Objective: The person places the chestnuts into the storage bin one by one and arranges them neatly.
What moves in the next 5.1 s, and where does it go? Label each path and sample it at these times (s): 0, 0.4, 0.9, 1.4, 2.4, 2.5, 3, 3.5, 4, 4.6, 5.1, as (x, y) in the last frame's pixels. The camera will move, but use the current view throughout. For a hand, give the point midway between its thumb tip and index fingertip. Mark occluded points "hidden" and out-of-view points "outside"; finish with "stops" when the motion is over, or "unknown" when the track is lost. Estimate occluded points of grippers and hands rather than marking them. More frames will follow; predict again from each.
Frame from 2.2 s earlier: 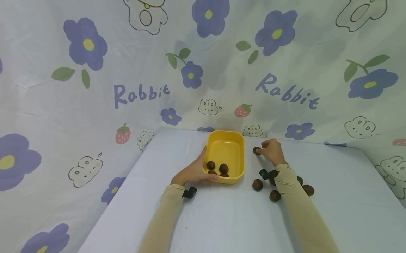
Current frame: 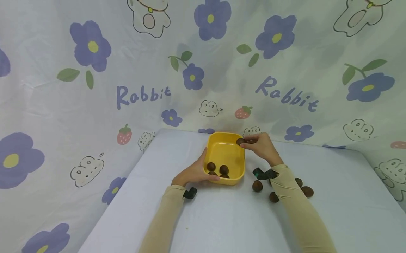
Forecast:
brown chestnut: (240, 142) (231, 140) (223, 144) (218, 151) (215, 159) stops
right hand: (236, 142) (226, 141) (218, 146) (214, 153) (210, 160) (210, 160) (210, 161) (230, 139) (267, 136) (271, 149) (269, 154)

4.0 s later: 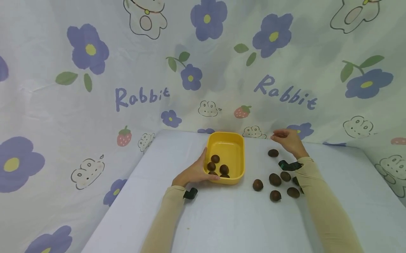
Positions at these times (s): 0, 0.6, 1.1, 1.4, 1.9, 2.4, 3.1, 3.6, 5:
brown chestnut: (273, 153) (273, 153) (272, 153) (271, 154) (270, 153) (267, 147) (250, 144) (238, 149) (227, 156)
right hand: (266, 135) (271, 148) (269, 153) (268, 153) (268, 153) (264, 147) (247, 144) (234, 149) (223, 159)

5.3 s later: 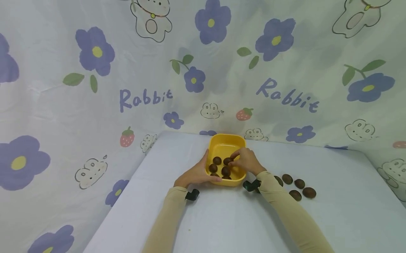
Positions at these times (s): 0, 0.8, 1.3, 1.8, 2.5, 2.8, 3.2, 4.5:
brown chestnut: (278, 181) (278, 181) (278, 181) (278, 181) (278, 181) (277, 181) (277, 181) (274, 172)
right hand: (223, 162) (222, 164) (240, 148) (267, 153) (275, 173) (273, 179) (272, 184) (268, 174)

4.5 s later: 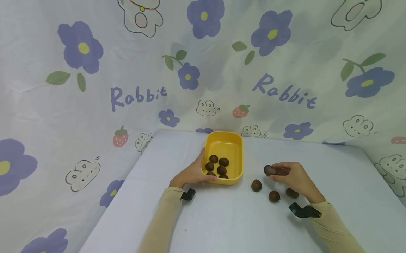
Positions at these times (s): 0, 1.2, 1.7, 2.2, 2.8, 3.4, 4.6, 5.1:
brown chestnut: (270, 170) (246, 156) (236, 159) (232, 162) (231, 163) stops
right hand: (265, 173) (242, 159) (231, 162) (226, 165) (225, 166) (224, 168) (272, 152) (279, 161)

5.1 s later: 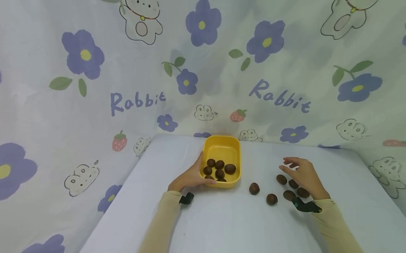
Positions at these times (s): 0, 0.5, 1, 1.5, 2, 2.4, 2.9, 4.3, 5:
brown chestnut: (282, 179) (282, 179) (282, 179) (282, 178) (281, 177) (278, 175) (277, 175) (247, 164) (230, 169)
right hand: (276, 164) (276, 170) (278, 177) (278, 181) (278, 181) (275, 178) (271, 178) (242, 167) (226, 171)

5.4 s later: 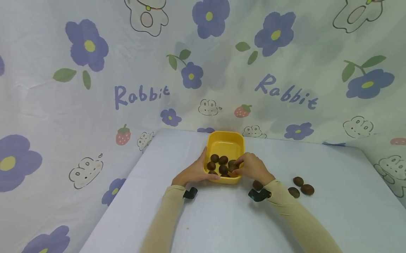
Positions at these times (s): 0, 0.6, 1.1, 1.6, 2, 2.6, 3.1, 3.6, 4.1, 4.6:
brown chestnut: (307, 189) (307, 189) (307, 189) (307, 189) (307, 189) (307, 189) (308, 189) (307, 188) (305, 180) (293, 166)
right hand: (227, 171) (226, 174) (228, 175) (237, 161) (279, 155) (305, 174) (303, 188) (303, 190) (300, 182) (289, 168)

